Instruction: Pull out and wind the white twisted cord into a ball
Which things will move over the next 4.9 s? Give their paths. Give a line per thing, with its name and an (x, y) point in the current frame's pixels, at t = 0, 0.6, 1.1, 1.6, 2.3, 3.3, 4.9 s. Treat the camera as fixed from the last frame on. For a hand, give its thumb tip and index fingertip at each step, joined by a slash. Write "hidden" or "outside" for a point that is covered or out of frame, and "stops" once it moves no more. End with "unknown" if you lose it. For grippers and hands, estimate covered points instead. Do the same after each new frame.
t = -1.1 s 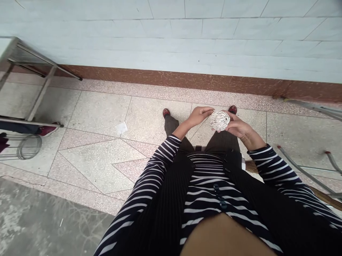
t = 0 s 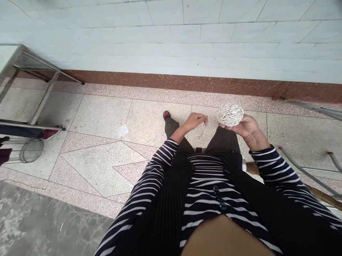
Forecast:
ball of white twisted cord: (230, 115) (227, 117) (231, 95) (216, 123) (239, 87) (245, 82) (229, 93)
left hand: (207, 116)/(205, 124) (215, 116)/(216, 121) (213, 128)/(209, 135) (211, 115)/(210, 120) (212, 124)/(210, 127) (209, 127)/(207, 135) (214, 122)/(209, 129)
right hand: (231, 121)/(222, 110) (229, 121)/(221, 111) (225, 101)/(235, 92) (220, 127)/(216, 118) (238, 94)/(234, 77) (243, 89)/(249, 78) unknown

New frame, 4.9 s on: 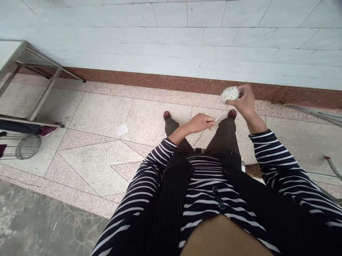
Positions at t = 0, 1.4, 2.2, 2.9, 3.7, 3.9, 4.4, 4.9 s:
ball of white twisted cord: (230, 95) (234, 110) (244, 74) (229, 91) (214, 122) (231, 99) (222, 107) (222, 96)
left hand: (214, 123)/(209, 130) (205, 116)/(205, 121) unknown

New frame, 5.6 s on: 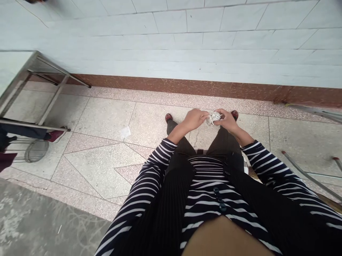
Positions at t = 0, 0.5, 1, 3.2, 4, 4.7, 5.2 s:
ball of white twisted cord: (214, 118) (209, 121) (227, 99) (218, 115) (224, 100) (236, 79) (227, 95)
left hand: (209, 117)/(204, 123) (206, 120)/(208, 122) (208, 129)/(205, 135) (219, 112)/(228, 108) (211, 129)/(208, 135) (210, 115)/(211, 106) (212, 126)/(208, 134)
right hand: (211, 123)/(214, 113) (212, 123)/(213, 117) (219, 107)/(226, 94) (216, 120)/(214, 107) (218, 102)/(230, 92) (228, 89)/(247, 70) unknown

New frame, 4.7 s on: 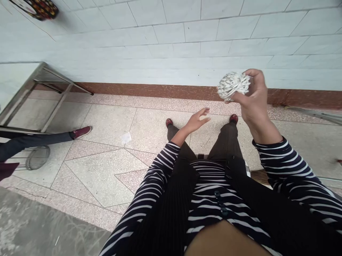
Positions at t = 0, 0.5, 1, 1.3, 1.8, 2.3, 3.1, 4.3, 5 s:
ball of white twisted cord: (234, 85) (226, 99) (213, 123) (227, 105) (251, 72) (272, 57) (235, 84) (225, 97) (227, 100)
left hand: (210, 119)/(211, 111) (213, 131)/(209, 138) (209, 115)/(210, 118) (205, 118)/(205, 124) (209, 121)/(208, 126) (197, 122)/(200, 124) (212, 127)/(208, 134) (216, 121)/(214, 126) (210, 115)/(208, 121)

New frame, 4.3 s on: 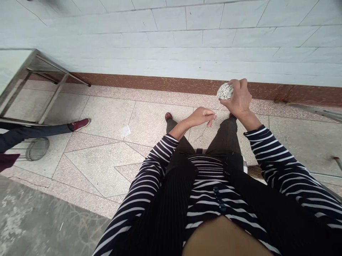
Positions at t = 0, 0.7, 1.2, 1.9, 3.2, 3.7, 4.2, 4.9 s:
ball of white twisted cord: (226, 92) (228, 94) (219, 106) (214, 126) (216, 118) (226, 90) (237, 86) (240, 88)
left hand: (216, 116)/(213, 122) (209, 110)/(207, 116) (209, 115)/(208, 120) (196, 101)/(200, 104) (200, 106)/(203, 108) (215, 124)/(214, 130) (211, 129)/(209, 134) (215, 119)/(216, 122)
right hand: (218, 100)/(228, 86) (227, 100)/(229, 86) (215, 113)/(219, 102) (215, 125)/(214, 120) (219, 119)/(216, 112) (220, 97)/(228, 83) unknown

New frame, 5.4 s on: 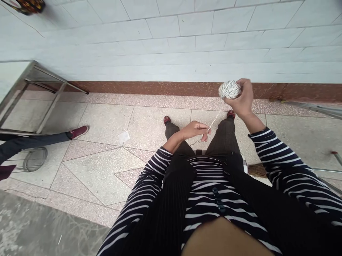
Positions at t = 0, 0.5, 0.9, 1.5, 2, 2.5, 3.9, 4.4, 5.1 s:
ball of white twisted cord: (230, 90) (219, 118) (223, 105) (231, 98) (210, 123) (228, 91) (212, 120) (225, 98) (216, 121)
left hand: (211, 130)/(208, 135) (206, 115)/(203, 122) (210, 123)/(206, 130) (205, 118)/(203, 124) (208, 114)/(205, 119) (210, 125)/(205, 132) (205, 111)/(207, 113) (203, 121)/(206, 123) (202, 115)/(202, 119)
right hand: (224, 101)/(235, 85) (220, 126)/(220, 109) (217, 113)/(225, 99) (226, 105)/(229, 92) (212, 128)/(211, 121) (216, 107)/(212, 96) (216, 126)/(211, 112) (225, 100)/(218, 94) (219, 128)/(215, 114)

